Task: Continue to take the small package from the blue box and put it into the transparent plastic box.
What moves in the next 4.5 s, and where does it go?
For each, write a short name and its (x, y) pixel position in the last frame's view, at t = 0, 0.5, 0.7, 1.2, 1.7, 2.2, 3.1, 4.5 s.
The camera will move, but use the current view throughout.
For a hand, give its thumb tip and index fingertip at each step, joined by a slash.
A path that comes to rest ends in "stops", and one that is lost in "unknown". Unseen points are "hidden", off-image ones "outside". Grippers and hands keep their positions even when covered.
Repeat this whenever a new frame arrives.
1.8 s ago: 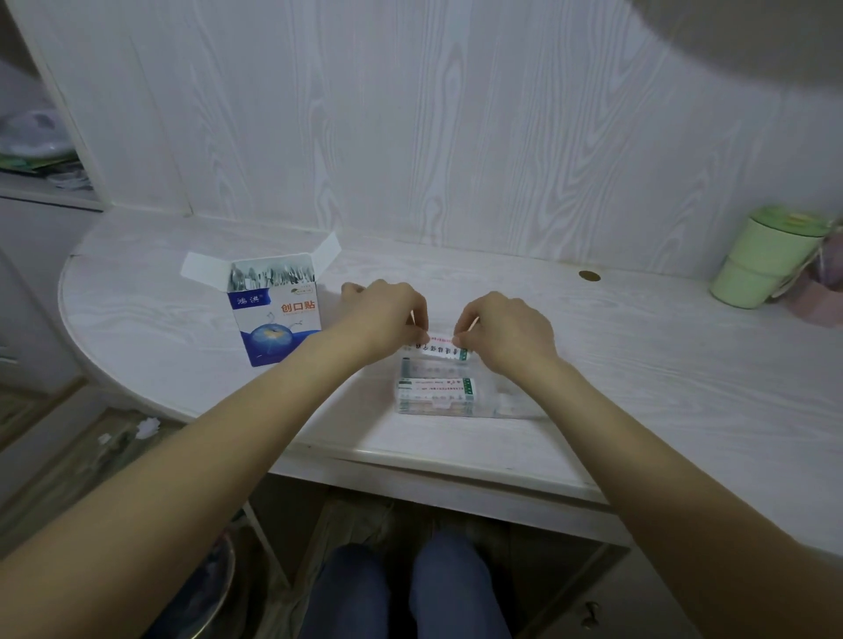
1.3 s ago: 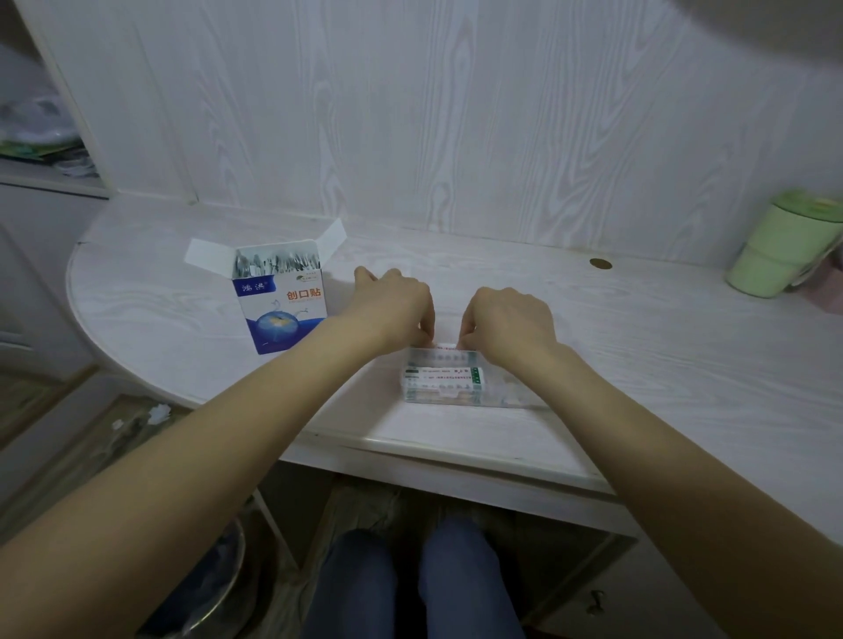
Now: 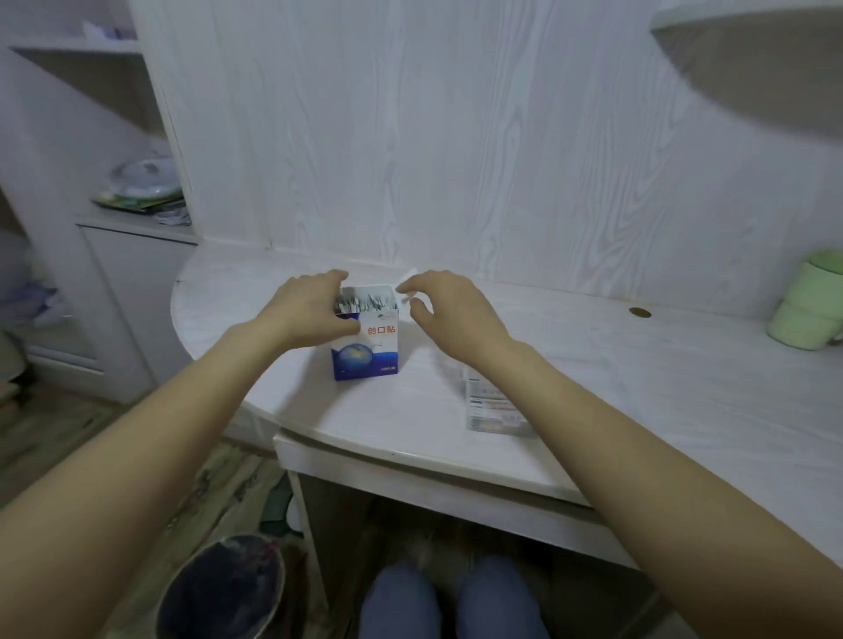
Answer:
bunch of wrapped bandages: hidden hidden hidden (386, 303) (421, 293) (472, 336) (489, 323) (477, 323)
left hand: (352, 325)/(342, 270) (364, 364)/(365, 314) (365, 364)/(371, 321) (371, 356)/(381, 306) (369, 265)/(385, 248) (493, 327)/(502, 350) (501, 335)/(505, 325) (485, 321)/(499, 322)
right hand: (417, 296)/(399, 284) (385, 312)/(401, 307) (394, 309)/(403, 304) (412, 290)/(412, 311) (464, 279)/(451, 288) (495, 313)/(494, 325) (524, 343)/(528, 322) (499, 337)/(500, 333)

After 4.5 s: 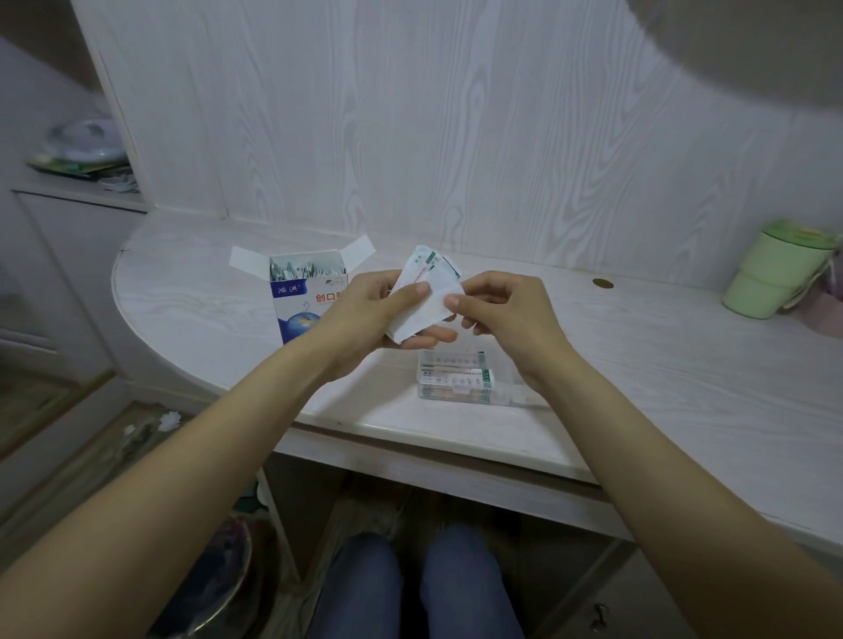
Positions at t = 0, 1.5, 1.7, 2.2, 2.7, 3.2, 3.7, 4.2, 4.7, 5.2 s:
bunch of wrapped bandages: (424, 287) (396, 269) (395, 272) (389, 274) (406, 282) (399, 271) (418, 273) (422, 277) (430, 282) (403, 273)
wrapped adhesive bandage: hidden (453, 314) (454, 336) (447, 351) stops
wrapped adhesive bandage: hidden hidden hidden hidden hidden (444, 320) (454, 374) stops
left hand: (431, 284)/(447, 285) (403, 276)/(407, 270) (403, 279)/(405, 274) (399, 282)/(402, 279) (426, 300)/(428, 285) (405, 275)/(412, 275) (424, 276)/(431, 274) (436, 285)/(441, 281) (445, 288)/(451, 284) (416, 274)/(421, 280)
right hand: (447, 302)/(448, 298) (469, 314)/(471, 309) (464, 331)/(466, 329) (466, 343)/(455, 346) (450, 286)/(441, 283) (471, 315)/(463, 310) (474, 362)/(471, 364) (469, 287)/(458, 298) (460, 299)/(463, 296) (476, 289)/(476, 288)

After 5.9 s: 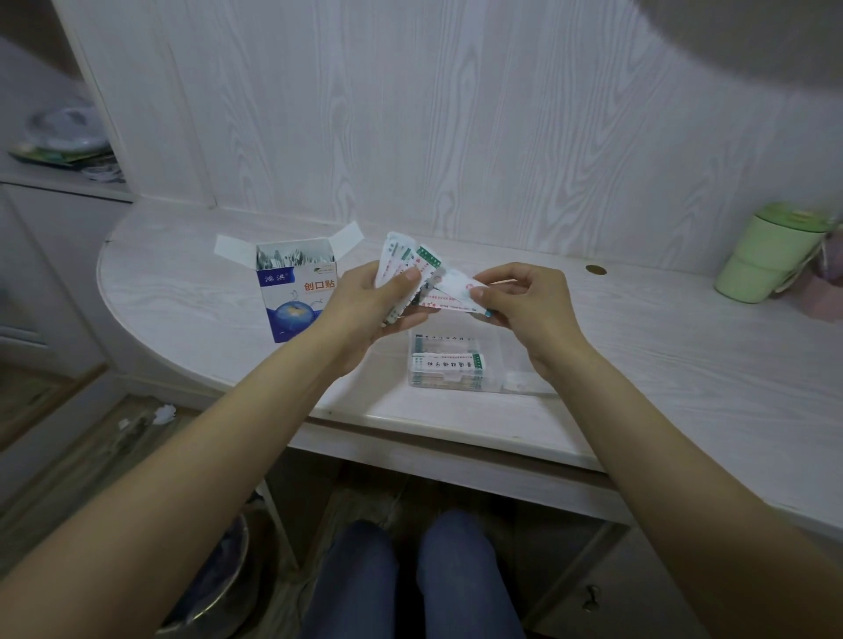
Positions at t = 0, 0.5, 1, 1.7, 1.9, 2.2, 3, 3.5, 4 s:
bunch of wrapped bandages: (406, 266) (408, 264) (411, 272) (443, 294) (445, 293) (458, 297) (511, 299) (534, 341) (534, 339)
wrapped adhesive bandage: (452, 303) (448, 296) (449, 321) (447, 339) stops
small white packet: (460, 286) (489, 265) (484, 278) (475, 289) (477, 280) (502, 268) (532, 376) (547, 377) (549, 381)
left hand: (415, 272)/(420, 270) (417, 275)/(418, 271) (415, 279)/(419, 280) (448, 302)/(436, 307) (448, 302)/(437, 309) (459, 301)/(447, 308) (517, 305)/(504, 312) (531, 341)/(507, 347) (531, 341)/(510, 347)
right hand: (470, 291)/(474, 284) (509, 278)/(485, 284) (468, 310)/(477, 286) (466, 324)/(466, 294) (483, 290)/(474, 285) (522, 276)/(502, 264) (542, 361)/(535, 359) (551, 362)/(545, 366) (592, 353)/(563, 372)

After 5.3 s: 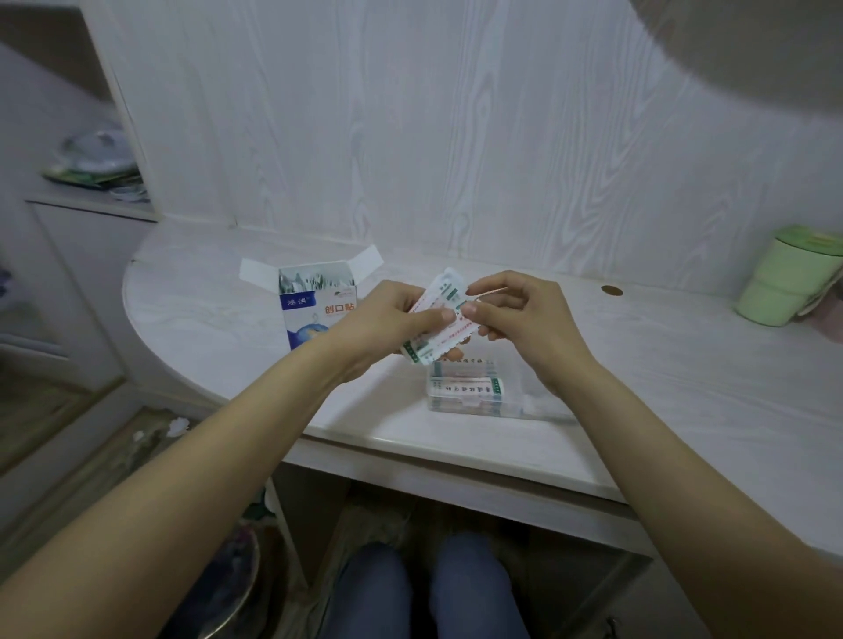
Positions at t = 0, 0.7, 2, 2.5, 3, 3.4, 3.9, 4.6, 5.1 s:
bunch of wrapped bandages: (439, 306) (418, 289) (441, 303) (442, 287) (422, 278) (454, 315) (450, 293) (440, 290) (416, 301)
wrapped adhesive bandage: (445, 336) (463, 317) (464, 364) (464, 364) hidden hidden hidden hidden hidden
wrapped adhesive bandage: hidden hidden hidden (461, 310) (467, 356) (459, 361) (465, 367) stops
wrapped adhesive bandage: hidden hidden hidden hidden hidden hidden hidden (466, 318) (466, 374)
left hand: (455, 314)/(463, 318) (433, 304)/(434, 312) (453, 321)/(446, 326) (440, 289)/(455, 313) (417, 275)/(437, 297) (448, 312)/(449, 340) (444, 291)/(452, 314) (450, 295)/(463, 303) (423, 301)/(438, 312)
right hand: (462, 308)/(467, 297) (484, 302)/(485, 305) (472, 318)/(473, 320) (479, 306)/(481, 299) (488, 348)/(484, 344) (474, 352)/(484, 352) (478, 331)/(480, 336) (491, 306)/(490, 317) (495, 372)/(485, 364)

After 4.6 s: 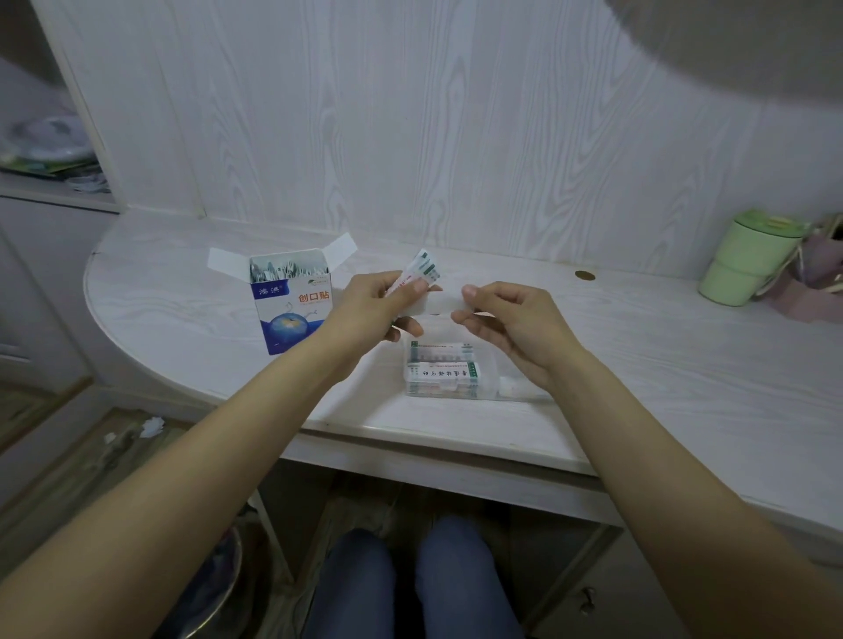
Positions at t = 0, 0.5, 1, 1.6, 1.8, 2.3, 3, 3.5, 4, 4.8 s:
bunch of wrapped bandages: (415, 275) (390, 284) (412, 288) (440, 292) (434, 291) (418, 288) (385, 267) (390, 268) (413, 269) (420, 292)
wrapped adhesive bandage: (441, 303) (443, 356) (434, 367) (441, 372) stops
wrapped adhesive bandage: hidden hidden hidden (442, 324) (444, 331) (449, 307) (441, 343) (441, 348) (442, 348) hidden
wrapped adhesive bandage: hidden hidden hidden hidden hidden hidden (420, 274) (425, 277) (446, 307) (442, 346)
left hand: (424, 280)/(438, 288) (398, 286)/(413, 297) (418, 293)/(435, 308) (429, 292)/(454, 310) (439, 299)/(456, 304) (434, 299)/(439, 302) (399, 274)/(401, 273) (405, 277)/(408, 275) (408, 271)/(427, 284) (395, 295)/(405, 288)
right hand: (466, 290)/(464, 300) (471, 355)/(461, 348) (466, 360)/(451, 365) (458, 303)/(464, 299) (461, 305)/(461, 300) (465, 301)/(463, 291) (465, 331)/(457, 329) (455, 333)/(451, 326) (465, 306)/(462, 301) (459, 318)/(446, 322)

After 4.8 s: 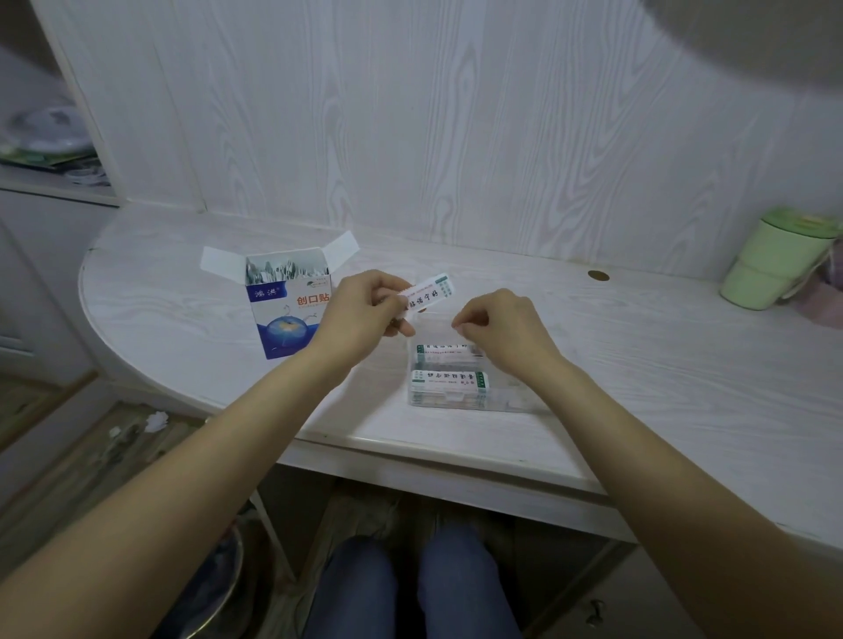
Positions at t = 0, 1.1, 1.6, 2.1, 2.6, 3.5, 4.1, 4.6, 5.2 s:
blue and white bandage box: (288, 304) (288, 304) (288, 304) (288, 304) (293, 308) (286, 319) (291, 315) (278, 319) (278, 319)
bunch of wrapped bandages: (425, 294) (446, 357) stops
bunch of wrapped bandages: hidden hidden hidden hidden hidden hidden (327, 270) (374, 271) (432, 298)
left hand: (399, 298)/(409, 291) (424, 341)/(423, 338) (428, 341)/(421, 336) (388, 261)/(387, 258) (287, 307)/(263, 252) (292, 348)/(299, 274) (298, 324)/(299, 263) (328, 254)/(317, 180) (449, 309)/(454, 311)
right hand: (466, 322)/(453, 326) (465, 344)/(472, 341) (459, 346)/(477, 344) (430, 283)/(428, 295) (327, 263)/(320, 260) (331, 268)/(333, 265) (350, 256)/(367, 266) (407, 259)/(408, 267) (447, 313)/(457, 299)

